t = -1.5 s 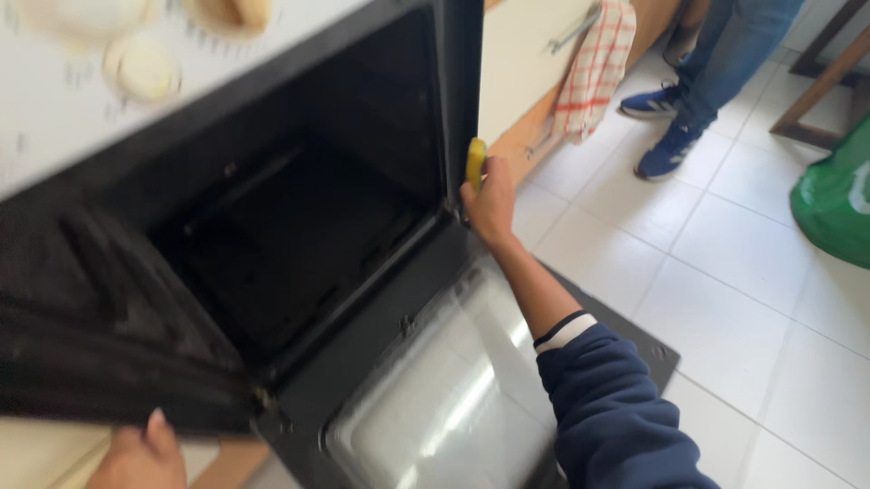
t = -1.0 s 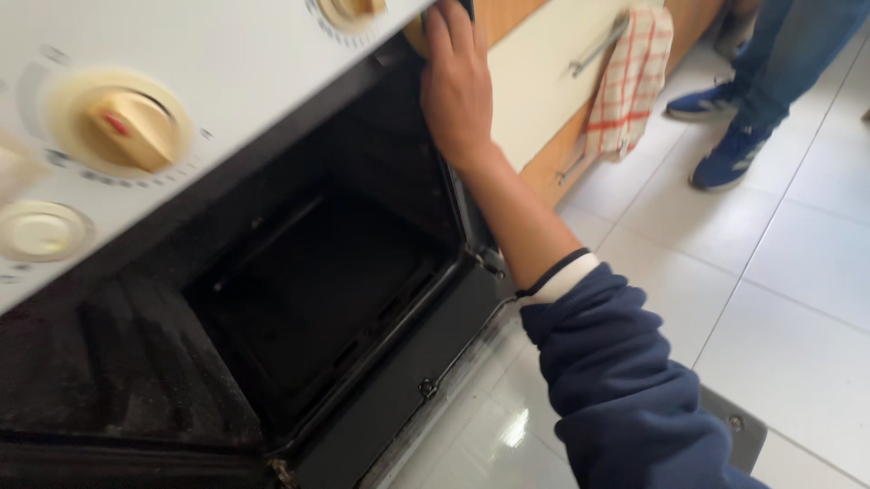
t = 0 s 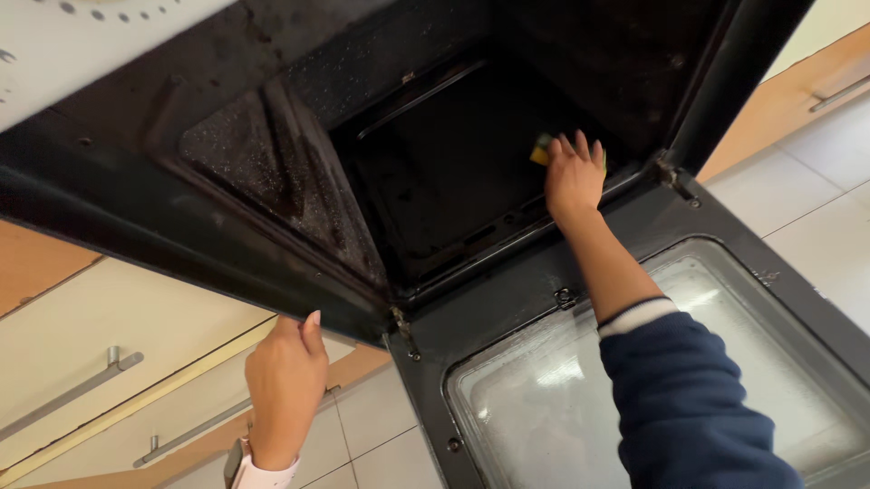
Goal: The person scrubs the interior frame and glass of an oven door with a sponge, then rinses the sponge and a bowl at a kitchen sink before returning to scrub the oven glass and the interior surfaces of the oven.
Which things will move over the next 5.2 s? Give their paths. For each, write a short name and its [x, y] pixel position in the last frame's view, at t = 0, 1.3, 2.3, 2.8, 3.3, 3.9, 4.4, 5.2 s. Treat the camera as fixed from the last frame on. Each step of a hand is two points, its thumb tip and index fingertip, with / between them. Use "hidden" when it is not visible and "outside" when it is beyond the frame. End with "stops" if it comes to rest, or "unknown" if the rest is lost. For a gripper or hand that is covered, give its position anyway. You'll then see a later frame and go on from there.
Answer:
yellow and green sponge: [544, 149] [575, 179] [504, 139] [466, 119] [384, 183] [521, 180] [395, 220] [356, 200]
left hand: [313, 320]/[303, 346] [307, 330]/[298, 363] [280, 353]/[287, 393] unknown
right hand: [555, 164]/[552, 154] [568, 206]/[559, 211] [497, 164]/[493, 166] [450, 141]/[448, 119] [391, 197]/[377, 196] [539, 194]/[515, 192] [415, 226]/[404, 220] [362, 212]/[354, 203]

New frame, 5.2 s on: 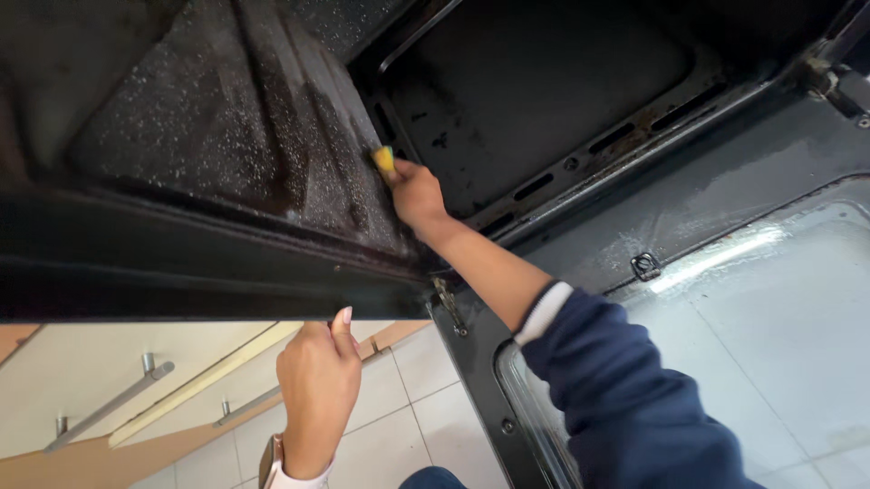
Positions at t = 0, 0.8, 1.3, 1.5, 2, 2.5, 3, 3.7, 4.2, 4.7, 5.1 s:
yellow and green sponge: [385, 163] [393, 139] [390, 148] [289, 80] [312, 54] [302, 84] [183, 133] [367, 161] [298, 128] [289, 190] [403, 164]
right hand: [393, 177]/[384, 165] [389, 144]/[379, 133] [387, 149]/[373, 145] [320, 101]/[309, 82] [315, 84]/[296, 70] [292, 87]/[277, 79] [206, 161]/[175, 143] [374, 174]/[371, 161] [348, 158]/[336, 140] [347, 197]/[327, 184] [409, 182]/[403, 169]

